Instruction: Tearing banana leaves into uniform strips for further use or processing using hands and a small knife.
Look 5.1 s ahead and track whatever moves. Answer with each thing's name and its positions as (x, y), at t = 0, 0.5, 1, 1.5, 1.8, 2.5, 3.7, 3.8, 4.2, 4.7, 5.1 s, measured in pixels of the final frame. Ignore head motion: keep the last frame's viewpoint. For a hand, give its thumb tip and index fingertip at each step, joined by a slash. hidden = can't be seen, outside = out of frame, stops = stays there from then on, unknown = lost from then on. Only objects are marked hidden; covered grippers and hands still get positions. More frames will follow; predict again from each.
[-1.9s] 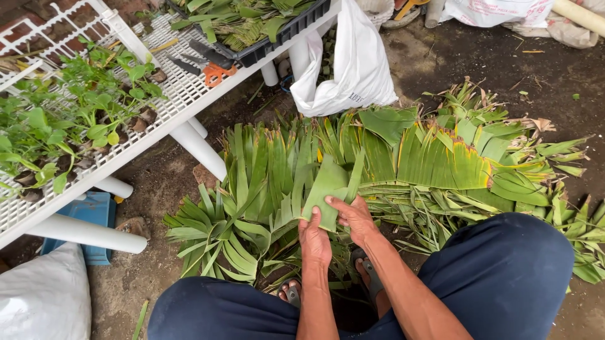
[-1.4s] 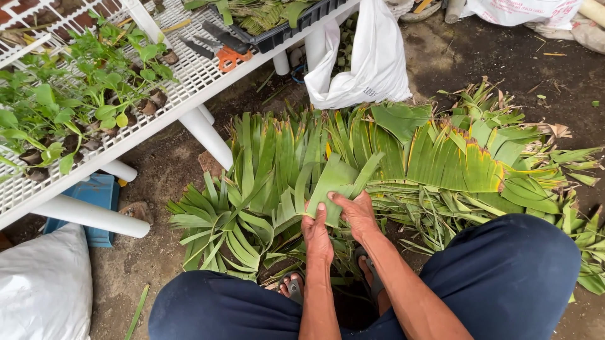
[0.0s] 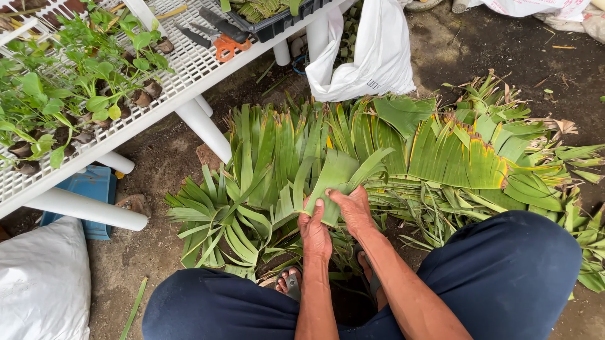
partly shredded banana leaf: (304, 194) (303, 194) (303, 194) (305, 194) (297, 197) (284, 192) (291, 192) (291, 192) (290, 194) (289, 195) (278, 198)
bunch of banana leaf strips: (369, 166) (368, 167) (369, 168) (369, 169) (411, 150) (486, 170) (358, 165) (361, 165) (358, 164) (365, 164) (475, 154)
single dark green leaf strip: hidden hidden hidden hidden hidden (523, 188) (445, 150) stops
left hand: (319, 199)/(316, 192) (319, 200)/(316, 194) (318, 199)/(317, 193) (319, 200)/(316, 193) (314, 199)/(318, 200) (289, 200)/(291, 194) (313, 199)/(305, 193) (314, 199)/(305, 192) (315, 200)/(305, 193) (311, 202)/(302, 195) (297, 203)/(290, 198)
right hand: (324, 193)/(332, 183) (325, 195)/(332, 183) (325, 195)/(332, 184) (323, 193)/(330, 180) (392, 135)/(408, 135) (452, 157)/(504, 158) (330, 188)/(339, 194) (332, 188)/(339, 193) (331, 189)/(335, 192) (332, 188)/(337, 184) (459, 137)/(464, 130)

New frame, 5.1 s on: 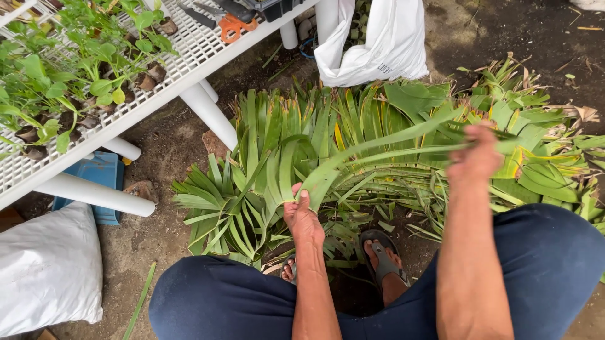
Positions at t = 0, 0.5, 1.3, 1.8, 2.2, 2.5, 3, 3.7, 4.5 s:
partly shredded banana leaf: (285, 187) (295, 184) (297, 185) (301, 183) (297, 184) (299, 186) (295, 182) (297, 189) (297, 187)
bunch of banana leaf strips: (492, 146) (392, 142) (379, 151) (414, 146) (377, 153) (358, 155) (375, 154) (382, 159) (394, 152)
left hand: (305, 193)/(297, 187) (309, 188)/(306, 183) (306, 187)/(319, 182) (312, 188)/(324, 184) (321, 191)/(323, 193) (325, 191)/(327, 197) (324, 182)/(335, 191) (319, 191)/(328, 184) (314, 193)/(332, 191)
right hand: (476, 128)/(482, 121) (358, 161)/(356, 164) (344, 167)/(353, 171) (387, 144)/(387, 153) (362, 155)/(357, 158) (334, 176)/(340, 177) (349, 167)/(354, 166) (367, 168)/(360, 165) (373, 158)/(376, 157)

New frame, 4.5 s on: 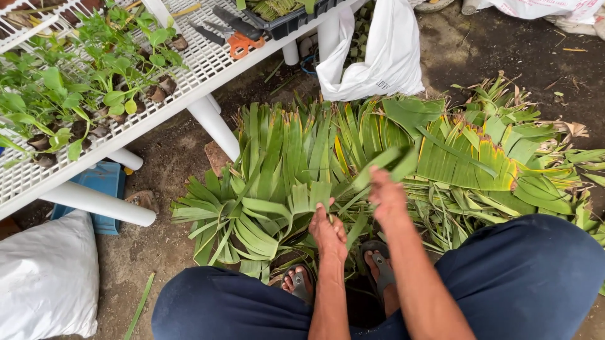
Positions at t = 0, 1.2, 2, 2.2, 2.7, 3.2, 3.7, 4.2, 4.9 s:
partly shredded banana leaf: (299, 200) (298, 199) (282, 180) (290, 182) (295, 194) stops
bunch of banana leaf strips: (392, 165) (354, 166) (389, 155) (410, 163) (375, 156) (370, 162) stops
left hand: (316, 206)/(333, 204) (324, 201)/(328, 195) (302, 180)/(300, 179) (307, 189)/(307, 183) (324, 200)/(322, 197) stops
right hand: (372, 171)/(375, 170) (338, 189)/(338, 198) (367, 181)/(370, 188) (383, 172)/(381, 178) (352, 181)/(353, 184) (344, 192)/(349, 191) (341, 191)/(348, 192) (341, 191)/(348, 192) (338, 185)/(347, 189)

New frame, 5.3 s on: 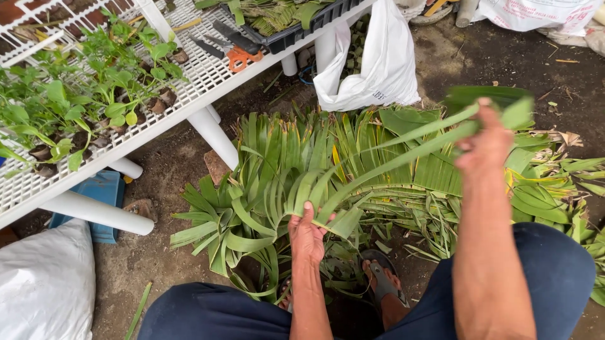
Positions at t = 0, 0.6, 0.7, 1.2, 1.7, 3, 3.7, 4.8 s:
bunch of banana leaf strips: (501, 109) (361, 168) (367, 164) (410, 157) (360, 173) (356, 172) (375, 163) (364, 171)
left hand: (307, 205)/(308, 201) (308, 203)/(311, 197) (306, 202)/(314, 200) (317, 202)/(324, 209) (315, 202)/(321, 205) (325, 203)/(324, 200) (322, 202)/(326, 202) (307, 203)/(320, 201)
right hand: (479, 104)/(482, 107) (336, 185)/(345, 189) (340, 185)/(346, 187) (395, 155)/(402, 163) (347, 180)/(338, 184) (334, 199)/(335, 194) (355, 175)/(357, 177) (341, 184)/(353, 182)

